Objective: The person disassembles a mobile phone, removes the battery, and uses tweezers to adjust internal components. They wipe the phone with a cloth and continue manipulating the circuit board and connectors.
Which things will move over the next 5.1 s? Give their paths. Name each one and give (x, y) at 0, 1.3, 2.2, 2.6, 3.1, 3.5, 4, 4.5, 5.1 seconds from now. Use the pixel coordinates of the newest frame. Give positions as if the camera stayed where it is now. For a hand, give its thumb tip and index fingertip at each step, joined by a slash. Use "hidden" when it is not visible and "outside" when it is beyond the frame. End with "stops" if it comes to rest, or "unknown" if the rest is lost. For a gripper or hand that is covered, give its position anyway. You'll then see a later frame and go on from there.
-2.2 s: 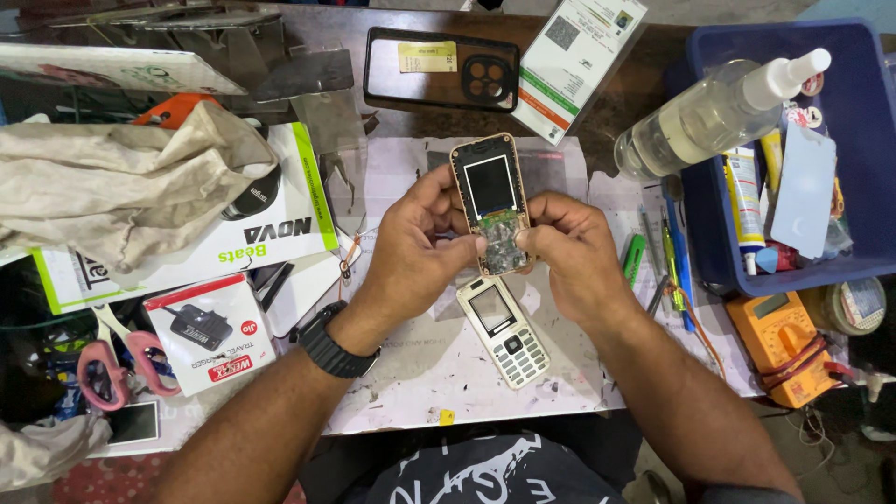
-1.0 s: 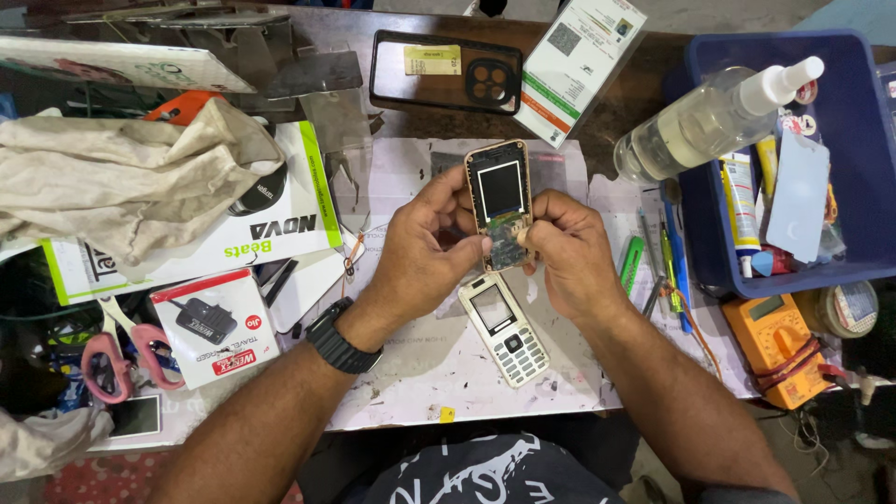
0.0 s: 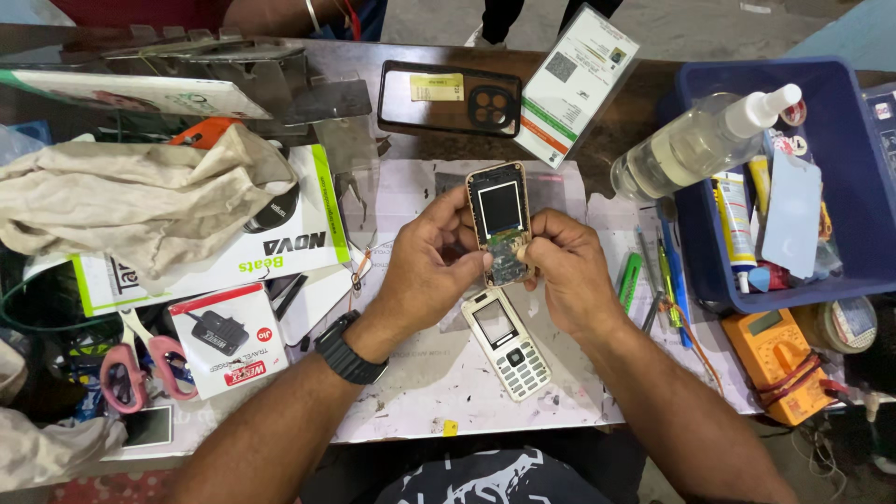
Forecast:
left hand: (489, 260)/(487, 182) (489, 260)/(488, 184) (484, 258)/(487, 191) stops

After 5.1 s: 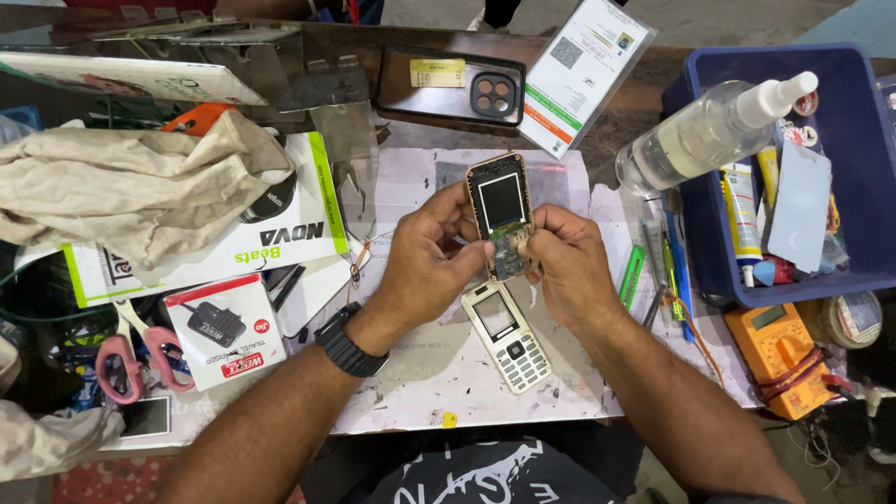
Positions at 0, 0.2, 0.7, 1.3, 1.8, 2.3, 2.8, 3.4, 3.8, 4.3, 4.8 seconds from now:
gold phone body with screen and exposed circuit board: (501, 217) (500, 218) (500, 217) (501, 216) (500, 218) (495, 212) (489, 211) (498, 216) (496, 217) (476, 198) (487, 230)
left hand: (490, 248)/(490, 185) (489, 248)/(490, 185) (488, 247)/(489, 187) (488, 247)/(493, 191) (488, 247)/(492, 191) (484, 241)/(487, 183) (476, 238)/(482, 183) (480, 243)/(484, 185) (479, 243)/(483, 183) (492, 225)/(457, 191) (462, 217)/(488, 217)
right hand: (525, 241)/(523, 244) (525, 241)/(523, 245) (524, 241)/(521, 244) (523, 240)/(521, 243) (521, 239)/(521, 245) (518, 239)/(514, 244) (526, 249)/(506, 238) (516, 246)/(510, 243) (514, 244)/(514, 246) (480, 255)/(477, 216) (517, 260)/(517, 210)

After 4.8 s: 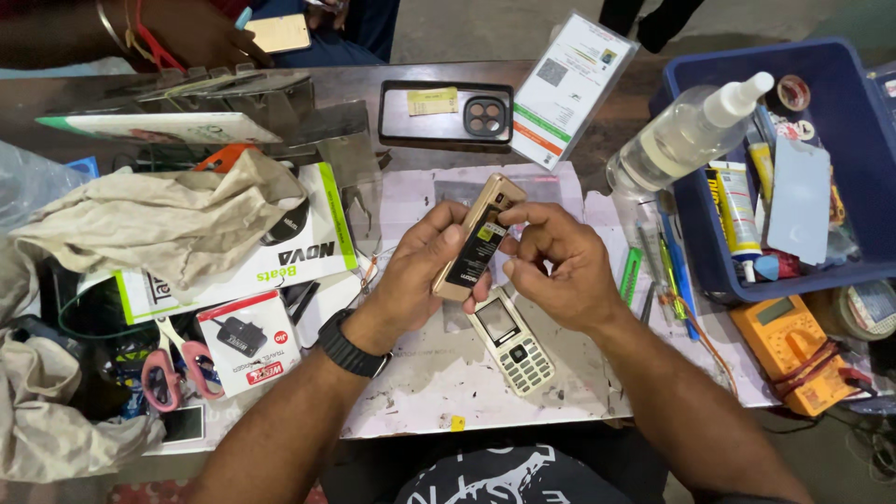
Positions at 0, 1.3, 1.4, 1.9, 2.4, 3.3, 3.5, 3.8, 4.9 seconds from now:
black phone battery: (476, 252) (601, 215) (597, 224) (575, 236) (561, 241) (595, 497) (598, 503) outside (474, 273)
left hand: (452, 227)/(480, 226) (450, 222)/(470, 228) (452, 223)/(472, 228) (455, 227)/(479, 232) (453, 227)/(476, 230) (448, 231)/(472, 234) (450, 232)/(473, 235) (449, 230)/(475, 232) (424, 232)/(468, 236)
right hand: (510, 265)/(506, 219) (599, 223)/(597, 196) (627, 209)/(592, 184) (592, 219)/(555, 195) (582, 217)/(538, 200) (619, 503)/(549, 487) outside/(548, 496) outside/(561, 490) (504, 271)/(526, 239)

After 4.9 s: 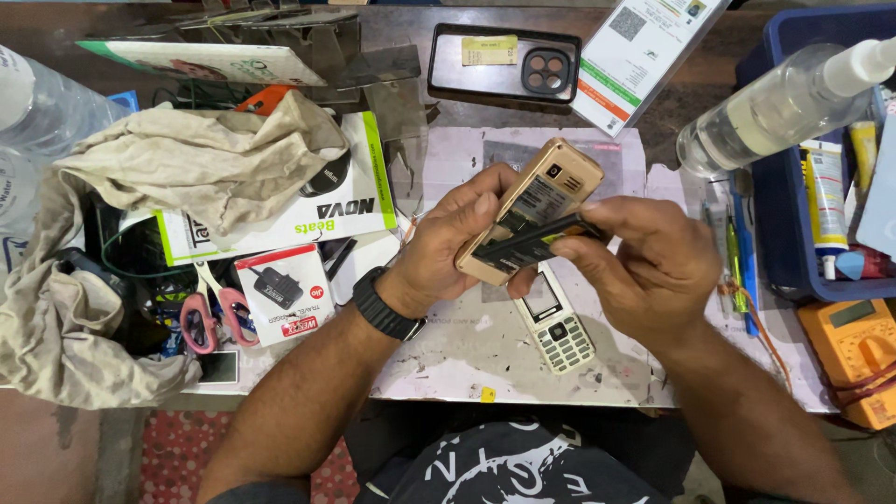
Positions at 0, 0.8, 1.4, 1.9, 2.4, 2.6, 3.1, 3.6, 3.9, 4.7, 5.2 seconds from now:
gold phone body with screen and exposed circuit board: (529, 211) (531, 209) (534, 170) (541, 175) (544, 179) (547, 179) (549, 182) stops
black phone battery: (532, 244) (529, 224) hidden hidden hidden hidden hidden hidden hidden hidden hidden
left hand: (480, 195)/(527, 202) (503, 197)/(524, 202) (521, 192)/(499, 143) (532, 203)/(515, 149) (534, 206)/(518, 153) (539, 210)/(521, 154) (540, 215)/(524, 159) stops
right hand: (566, 244)/(597, 209) (539, 218)/(564, 175) (568, 203)/(554, 182) (569, 208)/(564, 190) (570, 210)/(563, 192) (570, 208)/(565, 194) (568, 207)/(564, 198) (570, 205)/(566, 197) stops

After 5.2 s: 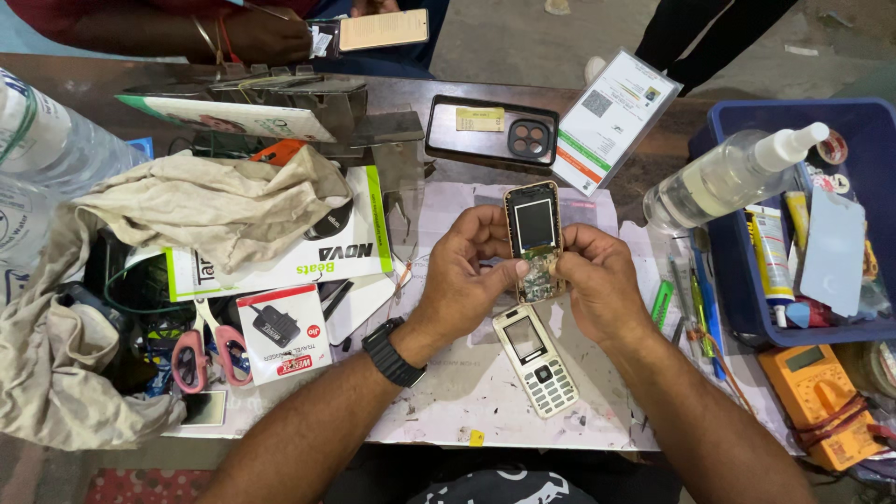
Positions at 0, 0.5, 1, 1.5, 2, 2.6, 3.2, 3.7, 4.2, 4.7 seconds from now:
gold phone body with screen and exposed circuit board: (535, 242) (533, 244) (532, 243) (532, 244) (524, 238) (517, 232) (527, 239) (527, 237) (502, 237) (542, 242)
left hand: (524, 269)/(515, 220) (522, 270)/(518, 218) (524, 273)/(524, 228) (524, 274)/(524, 229) (520, 266)/(519, 224) (514, 262)/(510, 220) (522, 268)/(519, 225) (519, 269)/(516, 221) (497, 270)/(498, 228) (535, 274)/(534, 231)
right hand: (554, 263)/(549, 253) (553, 264)/(546, 254) (552, 263)/(546, 255) (552, 265)/(546, 257) (557, 257)/(549, 241) (547, 263)/(539, 250) (552, 261)/(548, 256) (549, 257)/(545, 253) (526, 256)/(522, 252) (565, 262)/(561, 260)

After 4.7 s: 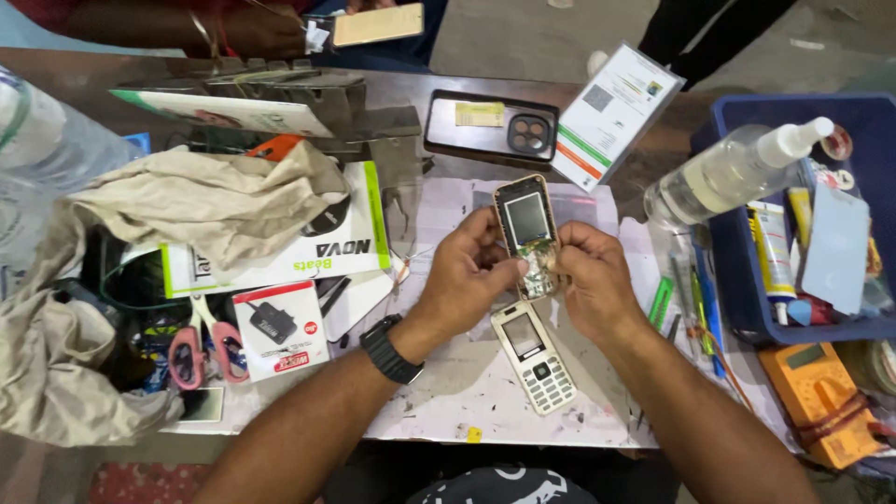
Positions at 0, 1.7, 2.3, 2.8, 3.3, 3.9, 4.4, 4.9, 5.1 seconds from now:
gold phone body with screen and exposed circuit board: (529, 237) (515, 245) (503, 229) (505, 229) (490, 232) (515, 237) (524, 240) stops
left hand: (522, 268)/(520, 226) (503, 266)/(505, 228) (491, 259)/(494, 213) (492, 257)/(491, 207) (484, 258)/(483, 211) (505, 262)/(502, 225) (514, 265)/(511, 225) stops
right hand: (552, 256)/(548, 254) (800, 362)/(849, 319) (544, 251)/(513, 224) (528, 256)/(522, 252) (517, 251)/(513, 250) (541, 260)/(531, 254) (687, 192)/(613, 174) (549, 254)/(534, 236) (546, 253)/(530, 231)

